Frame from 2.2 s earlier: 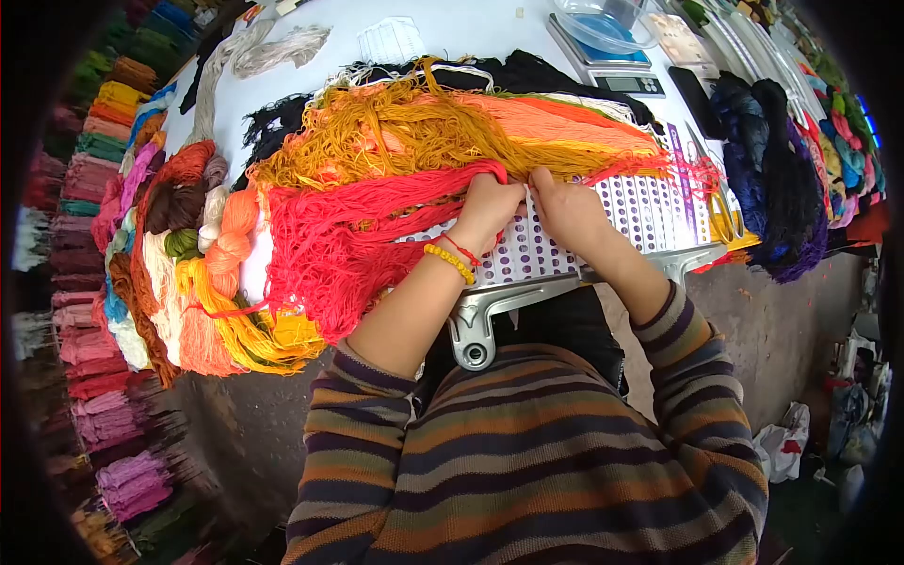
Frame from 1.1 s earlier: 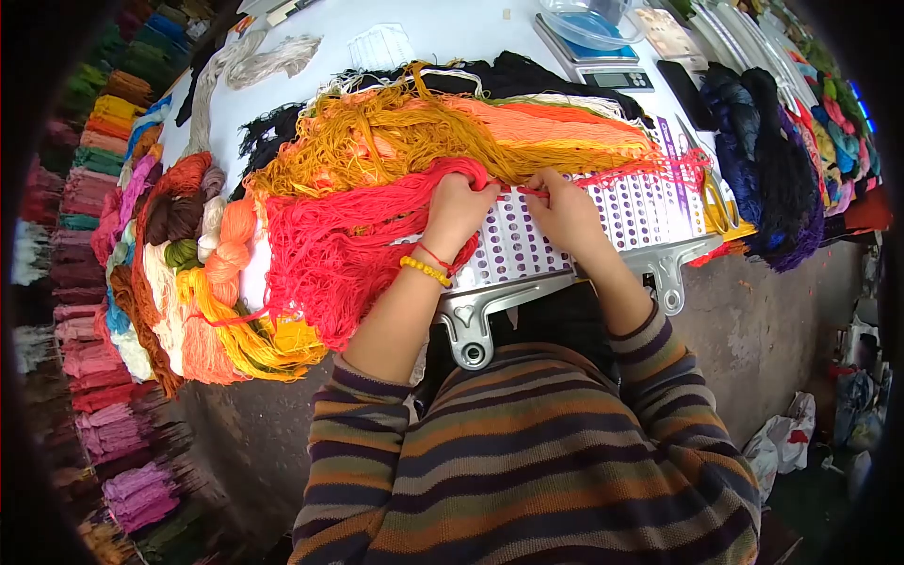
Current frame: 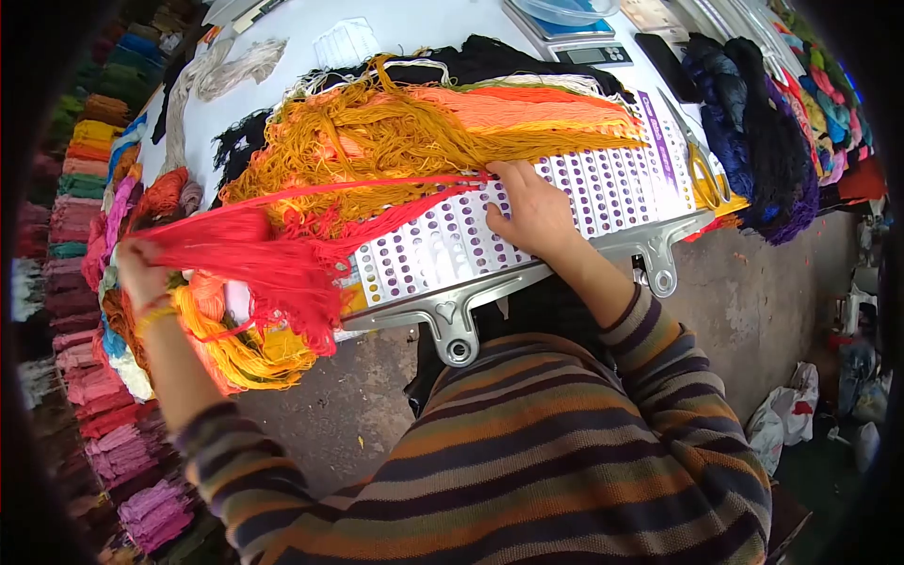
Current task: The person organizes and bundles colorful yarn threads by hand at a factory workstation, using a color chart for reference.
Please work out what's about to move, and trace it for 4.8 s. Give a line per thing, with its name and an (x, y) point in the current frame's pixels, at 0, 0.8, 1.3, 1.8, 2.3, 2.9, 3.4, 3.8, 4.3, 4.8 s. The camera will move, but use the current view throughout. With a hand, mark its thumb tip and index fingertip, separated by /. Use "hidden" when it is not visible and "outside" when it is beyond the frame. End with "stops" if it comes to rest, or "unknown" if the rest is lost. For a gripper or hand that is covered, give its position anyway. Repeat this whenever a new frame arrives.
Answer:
red yarn bundle: (254, 254) (317, 240) (333, 226) (338, 223) (337, 224) (334, 223) (330, 231) stops
left hand: (133, 242)/(134, 245) (472, 196)/(473, 195) (489, 177)/(466, 185) (476, 182)/(464, 189) (478, 183)/(454, 183) (478, 178)/(465, 186) (447, 171)/(456, 178) (444, 166)/(451, 169) (467, 169)/(460, 179) (468, 175)/(467, 176)
right hand: (495, 206)/(496, 170) (497, 187)/(495, 177) (506, 181)/(503, 169) (507, 182)/(506, 173) (508, 183)/(507, 174) (506, 183)/(506, 175) (499, 180)/(502, 175) (501, 184)/(503, 177) (513, 165)/(513, 153) (504, 164)/(516, 171)

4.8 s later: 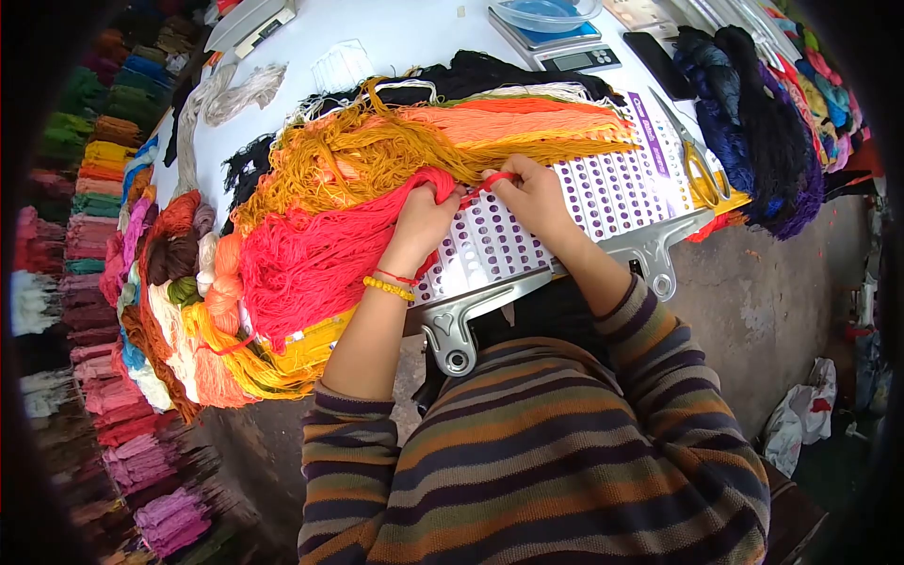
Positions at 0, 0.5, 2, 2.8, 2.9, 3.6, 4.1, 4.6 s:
red yarn bundle: (328, 251) (316, 255) (336, 246) (334, 267) (320, 276) (308, 289) (320, 261) (304, 257)
left hand: (458, 192)/(459, 192) (411, 215)/(409, 199) (457, 207)/(441, 203) (412, 230)/(456, 220) (386, 240)/(439, 229) (413, 273)/(411, 246) (291, 244)/(294, 264) (385, 198)/(400, 207)
right hand: (491, 179)/(504, 185) (497, 194)/(498, 184) (496, 194)/(493, 172) (447, 258)/(443, 255) (443, 258)/(437, 258) (439, 288)/(439, 286) (550, 144)/(550, 152) (634, 135)/(627, 126)

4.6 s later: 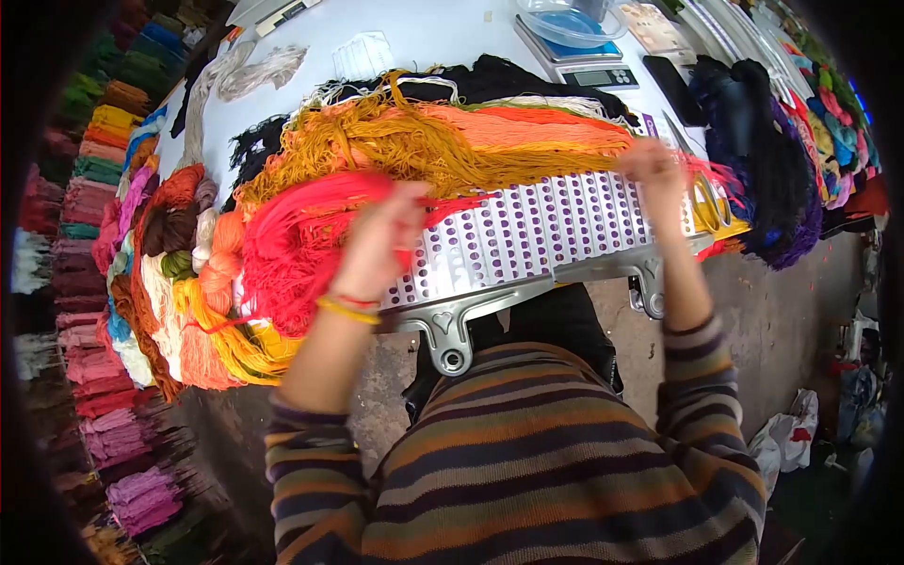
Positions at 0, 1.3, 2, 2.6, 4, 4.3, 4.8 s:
red yarn bundle: (311, 240) (347, 234) (334, 231) (346, 239) (296, 252) (302, 232) (363, 233)
left hand: (400, 190)/(414, 200) (498, 198)/(498, 199) (400, 190)/(400, 210) (463, 225)/(477, 206) (213, 244)/(215, 259) (374, 185)/(375, 190) (524, 189)/(528, 197)
right hand: (647, 155)/(641, 146) (531, 203)/(534, 195) (526, 204)/(529, 185) (481, 240)/(481, 236) (743, 157)/(742, 159) (711, 156)/(703, 151) (547, 189)/(548, 185)

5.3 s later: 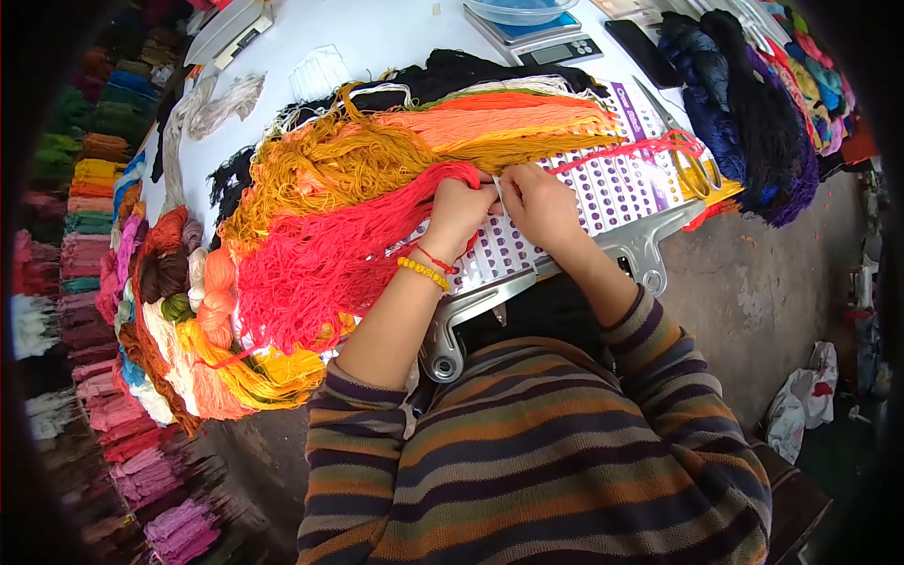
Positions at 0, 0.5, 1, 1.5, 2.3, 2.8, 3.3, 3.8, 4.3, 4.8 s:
red yarn bundle: (336, 260) (333, 265) (332, 264) (273, 283) (313, 285) stops
left hand: (495, 190)/(499, 186) (471, 196)/(474, 192) (468, 175)/(485, 181) (193, 249)/(214, 245) (391, 243)/(447, 226) (389, 244)/(446, 230) (391, 246)/(444, 230) (412, 259)/(427, 230) (417, 255)/(437, 230) (416, 259)/(430, 241)
right hand: (507, 184)/(511, 184) (513, 190)/(514, 181) (507, 193)/(508, 178) (510, 190)/(510, 176) (446, 263)/(441, 261) (448, 268)/(444, 267) (442, 276)/(443, 278) (443, 276)/(445, 274) (438, 282)/(439, 281) (453, 274)/(458, 269)

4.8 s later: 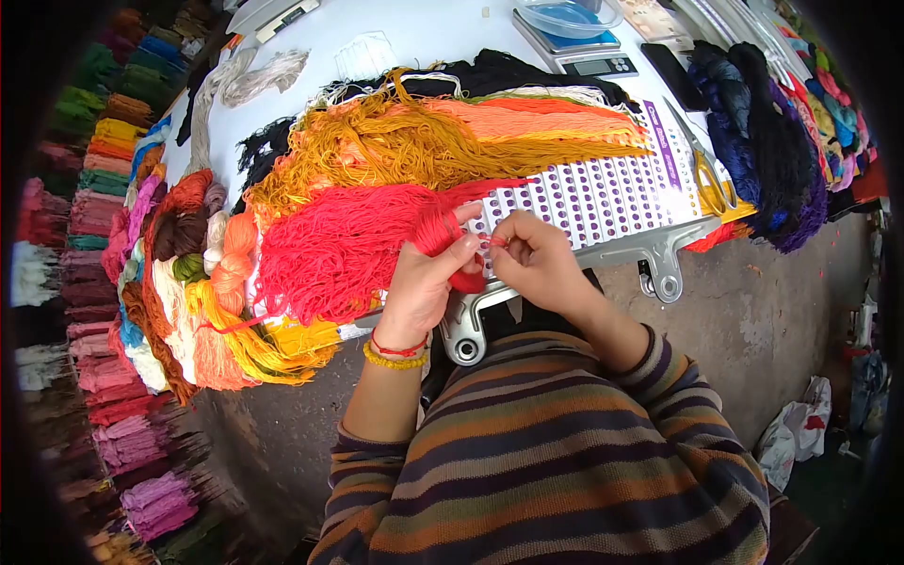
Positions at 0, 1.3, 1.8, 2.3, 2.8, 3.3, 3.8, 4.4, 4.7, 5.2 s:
red yarn bundle: (360, 240) (382, 220) (381, 219) (379, 225) (382, 226) (378, 226) (372, 229) stops
left hand: (466, 229)/(479, 216) (541, 169)/(547, 181) (553, 180)/(556, 182) (522, 180)/(521, 175) (529, 189)/(535, 191) (527, 193)/(529, 186) (509, 181)/(504, 176) (506, 172)/(502, 172) (510, 168)/(507, 167) (494, 167)/(497, 162)
right hand: (496, 250)/(501, 246) (569, 174)/(568, 167) stops

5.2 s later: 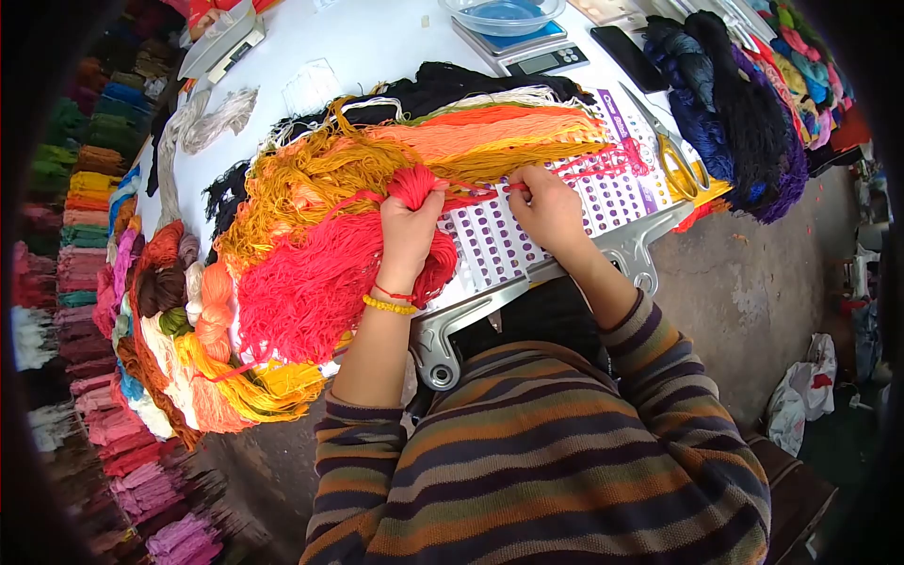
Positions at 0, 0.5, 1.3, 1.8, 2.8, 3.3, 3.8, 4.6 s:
red yarn bundle: (325, 268) (327, 269) (324, 271) (314, 279) (314, 299) (312, 297) (314, 294) (318, 292)
left hand: (440, 192)/(443, 185) (443, 176)/(428, 180) (445, 218)/(444, 229) (382, 210)/(385, 221) (393, 247)/(444, 242) (436, 275)/(427, 248) (439, 277)/(425, 253) (422, 282)/(437, 278)
right hand: (519, 191)/(519, 184) (517, 192)/(519, 186) (520, 186)/(522, 181) (504, 207)/(504, 182) (462, 258)/(456, 259) (453, 279)/(450, 280) (452, 278)/(452, 280) (455, 247)/(462, 238)

